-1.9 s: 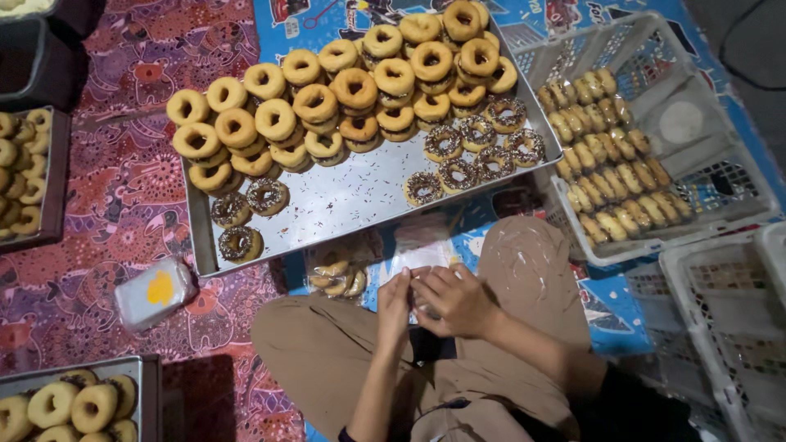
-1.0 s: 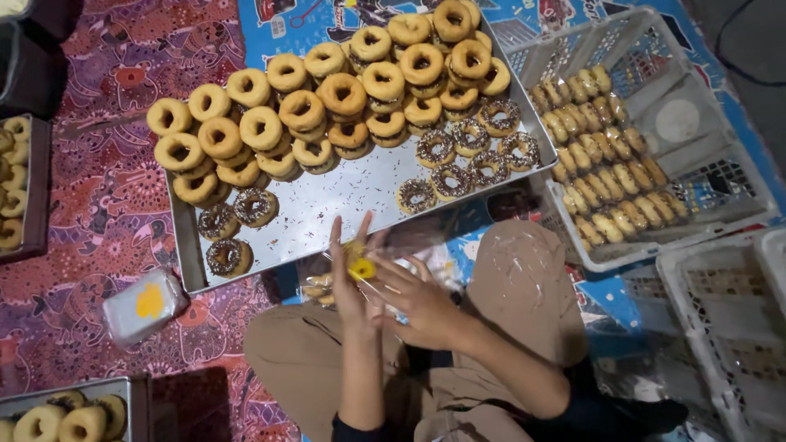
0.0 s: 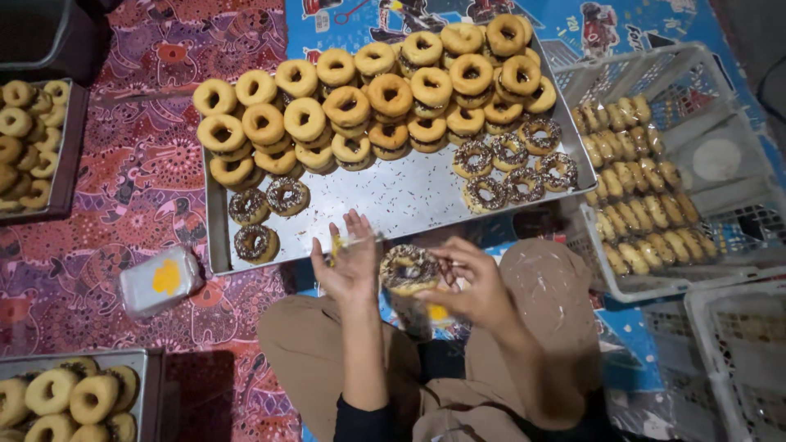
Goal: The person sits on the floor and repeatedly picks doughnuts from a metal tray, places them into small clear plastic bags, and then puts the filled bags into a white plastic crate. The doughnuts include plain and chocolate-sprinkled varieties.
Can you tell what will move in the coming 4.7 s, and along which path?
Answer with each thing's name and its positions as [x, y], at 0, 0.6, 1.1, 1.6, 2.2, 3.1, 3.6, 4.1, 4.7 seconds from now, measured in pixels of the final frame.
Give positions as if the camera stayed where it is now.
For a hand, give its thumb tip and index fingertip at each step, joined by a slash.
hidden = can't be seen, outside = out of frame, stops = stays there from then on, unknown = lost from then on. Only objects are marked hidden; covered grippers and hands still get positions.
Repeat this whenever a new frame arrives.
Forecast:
chocolate-sprinkled doughnut: [409, 270] [413, 282] [429, 317] [355, 350] [316, 366] [325, 354] [432, 318] [470, 317] [573, 107]
clear plastic bag with yellow logo: [344, 248] [373, 279] [424, 316] [352, 336] [317, 364] [326, 354] [432, 315] [466, 318] [572, 104]
bagged doughnut: [343, 274] [343, 274] [343, 274] [343, 274] [343, 274] [343, 274] [355, 296] [463, 325] [575, 118]
left hand: [316, 241]/[333, 223] [363, 273]/[355, 254] [431, 335]/[423, 338] [321, 333]/[326, 330] [272, 340]/[275, 340] [300, 357]/[295, 364] [352, 299]/[351, 273] [443, 302]/[450, 299] [373, 278]/[345, 253]
right hand: [415, 298]/[419, 251] [413, 299]/[410, 287] [445, 338]/[439, 327] [457, 292]/[455, 275] [384, 318]/[386, 294] [347, 356]/[350, 356] [430, 332]/[431, 310] [465, 315]/[470, 288] [575, 100]/[590, 95]

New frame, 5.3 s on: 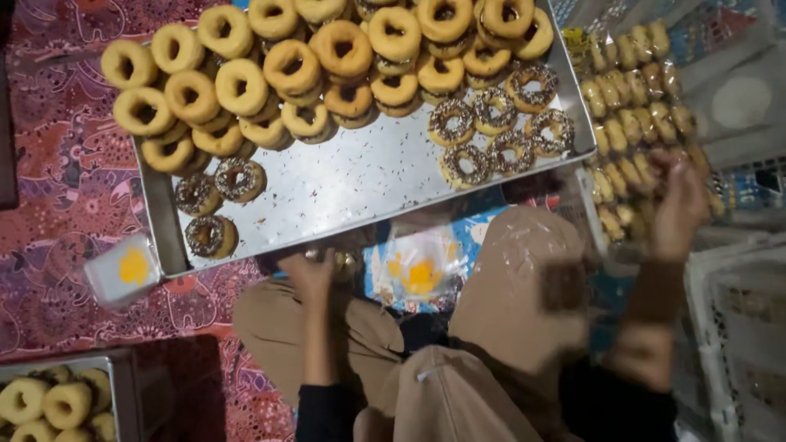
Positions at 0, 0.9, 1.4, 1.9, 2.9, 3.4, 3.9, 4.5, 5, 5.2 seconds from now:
clear plastic bag with yellow logo: hidden hidden hidden hidden hidden [413, 274] [413, 274] [409, 275] [429, 244] [359, 289]
bagged doughnut: [317, 259] [431, 309] [436, 325] [566, 96] stops
bagged doughnut: hidden [382, 318] [421, 311] [567, 111] [572, 109] [572, 109] [572, 109] [572, 109] hidden hidden
bagged doughnut: hidden [306, 295] [306, 295] [348, 307] [444, 336] [587, 131] [578, 151] stops
bagged doughnut: [345, 263] [345, 263] [345, 263] [337, 279] [465, 339] [584, 146] [581, 158] stops
left hand: [336, 250]/[315, 243] [349, 299]/[393, 293] [391, 283]/[425, 279] [342, 277]/[318, 281] [430, 311]/[437, 281] [328, 284]/[353, 276] [325, 294]/[343, 286] [407, 281]/[386, 260] [451, 310]/[444, 280] [325, 280]/[331, 261]
right hand: [683, 163]/[662, 157] [412, 324]/[408, 284] [434, 350]/[437, 289] [547, 112]/[589, 83] [479, 360]/[457, 308] [573, 127]/[598, 127] [592, 133]/[590, 132] [419, 249]/[418, 248] [426, 288]/[421, 253] [378, 359]/[362, 307]

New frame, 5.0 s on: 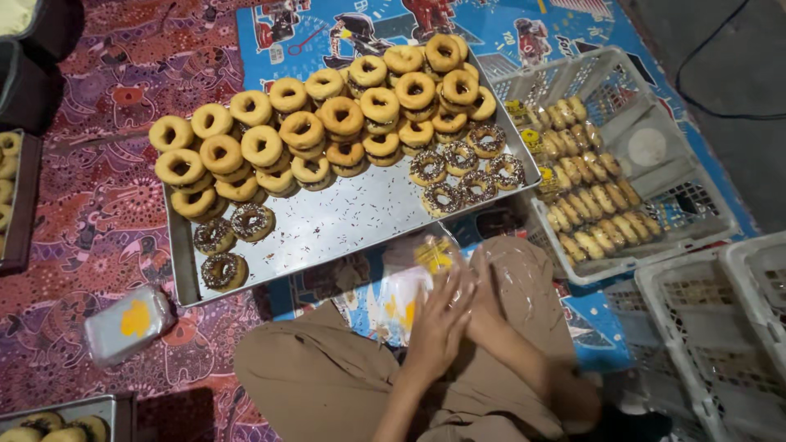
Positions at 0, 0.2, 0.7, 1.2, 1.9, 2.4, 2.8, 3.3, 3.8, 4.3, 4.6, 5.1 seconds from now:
chocolate-sprinkled doughnut: [442, 199] [442, 199] [428, 195] [360, 286] [415, 354] [385, 348] [340, 346] [335, 346] [347, 307] stops
chocolate-sprinkled doughnut: [427, 168] [427, 168] [427, 168] [427, 168] [427, 168] [427, 168] [427, 168] [427, 168] [427, 168] [427, 168] [427, 168] [433, 242]
clear plastic bag with yellow logo: [434, 257] [377, 295] [307, 284] [347, 282] [417, 355] [385, 346] [341, 340] [336, 346] [347, 307] stops
clear plastic bag with yellow logo: hidden hidden hidden hidden hidden hidden hidden [415, 324] [418, 317] [457, 260] [313, 283] [330, 266]
left hand: [458, 313]/[451, 284] [348, 285]/[351, 271] [273, 281]/[279, 261] [313, 279]/[324, 244] [387, 323]/[378, 319] [380, 372]/[374, 358] [316, 306]/[315, 310] [314, 351]/[312, 358] [408, 310]/[404, 299] [461, 323]/[448, 288] [295, 271]/[302, 265] [319, 265]/[332, 253]
right hand: [433, 297]/[428, 264] [398, 356]/[381, 310] [419, 207]/[446, 191] [369, 313]/[382, 279] [398, 327]/[387, 311] [397, 341]/[396, 325] [365, 328]/[352, 296] [406, 321]/[413, 303] [421, 304]/[421, 299] [433, 308]/[432, 289] [389, 229]/[393, 221] [428, 267]/[459, 197]

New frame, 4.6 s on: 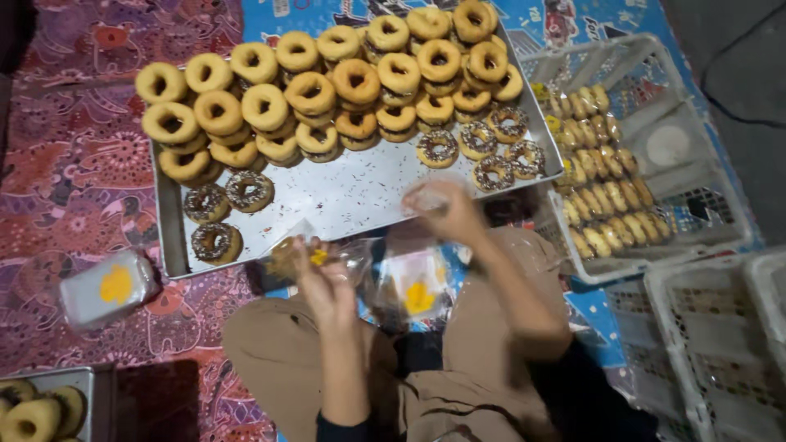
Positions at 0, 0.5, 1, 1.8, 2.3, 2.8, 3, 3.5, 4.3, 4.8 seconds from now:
chocolate-sprinkled doughnut: [437, 147] [444, 223] [403, 271] [483, 366] [465, 336] [409, 344] [366, 367] [318, 360] [315, 287] [315, 287]
clear plastic bag with yellow logo: [314, 255] [333, 240] [391, 262] [481, 363] [463, 333] [408, 342] [363, 362] [318, 360] [315, 287] [315, 287]
left hand: [297, 243]/[305, 236] [323, 238]/[337, 226] [384, 265]/[378, 239] [471, 352]/[461, 316] [454, 347]/[441, 339] [400, 357]/[399, 347] [331, 306]/[336, 304] [301, 360]/[297, 366] [414, 287]/[400, 272] [436, 292]/[429, 290]
right hand: [403, 206]/[406, 198] [444, 250]/[482, 178] [419, 295]/[415, 255] [483, 332]/[462, 289] [483, 328]/[472, 321] [483, 264]/[484, 249] [475, 290]/[478, 277] [359, 343]/[364, 334] [437, 262]/[438, 255] [423, 269]/[440, 249]

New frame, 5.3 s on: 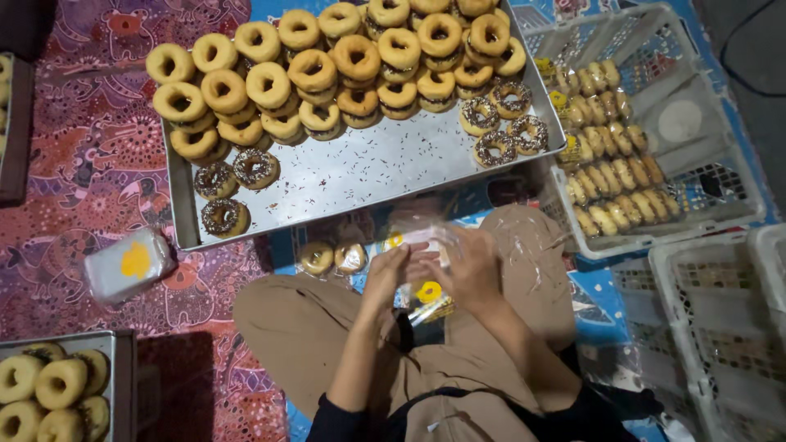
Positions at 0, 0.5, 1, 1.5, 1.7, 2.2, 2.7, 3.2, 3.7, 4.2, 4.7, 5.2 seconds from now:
chocolate-sprinkled doughnut: [255, 167] [255, 167] [255, 167] [255, 167] [255, 167] [255, 167] [259, 168] [326, 261] [403, 344] [387, 305] [324, 279] [331, 271]
clear plastic bag with yellow logo: [426, 287] [389, 287] [379, 302] [387, 305] [381, 292] [321, 247] [231, 265] [318, 259] [403, 342] [387, 303] [324, 279] [331, 271]
left hand: [402, 249]/[421, 251] [380, 271]/[386, 264] [372, 280]/[374, 277] [369, 272]/[376, 272] [371, 272]/[377, 270] [275, 280]/[283, 240] [209, 272]/[222, 263] [289, 264]/[304, 230] [345, 276]/[360, 251] [379, 327]/[376, 312] [294, 279]/[294, 275] [316, 272]/[312, 284]
right hand: [430, 262]/[441, 235] [397, 302]/[384, 286] [391, 303]/[383, 296] [387, 293]/[377, 286] [400, 300]/[384, 285] [339, 312]/[315, 268] [266, 196]/[269, 147] [342, 283]/[356, 211] [389, 311]/[360, 272] [415, 295]/[406, 292] [342, 280]/[340, 269] [415, 255]/[430, 248]

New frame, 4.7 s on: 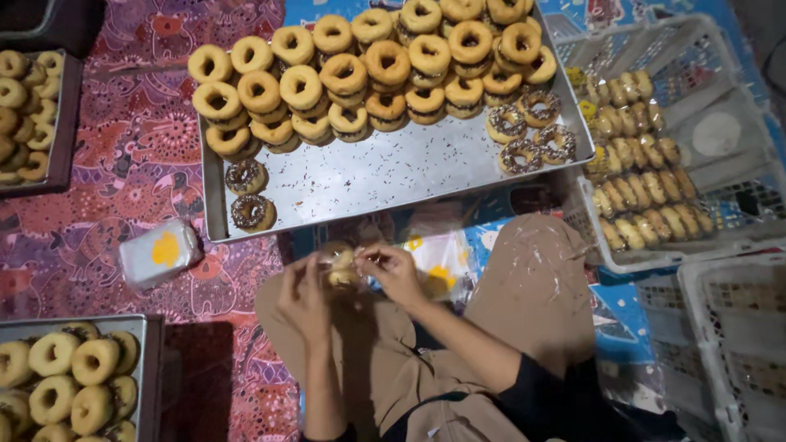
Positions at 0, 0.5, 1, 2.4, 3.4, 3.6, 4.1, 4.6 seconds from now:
chocolate-sprinkled doughnut: [343, 266] [349, 260] [339, 238] stops
chocolate-sprinkled doughnut: [252, 212] [252, 212] [252, 212] [252, 212] [248, 208] [289, 202] [352, 268] [442, 328]
clear plastic bag with yellow logo: [343, 266] [349, 260] [339, 238] stops
clear plastic bag with yellow logo: hidden [435, 272] [431, 264] [408, 297] [220, 295] [237, 284] [346, 263] [445, 327]
left hand: [313, 265]/[313, 261] [335, 260]/[331, 271] [404, 251]/[396, 236] [407, 275]/[422, 277] [192, 310]/[206, 297] [209, 297]/[224, 268] [323, 266]/[321, 237] [403, 288]/[402, 286]
right hand: [360, 270]/[358, 259] [434, 250]/[448, 245] [437, 245]/[457, 225] [413, 318]/[415, 292] [253, 228]/[258, 172] [291, 220]/[301, 174] [382, 294]/[396, 230] [431, 293]/[416, 243]

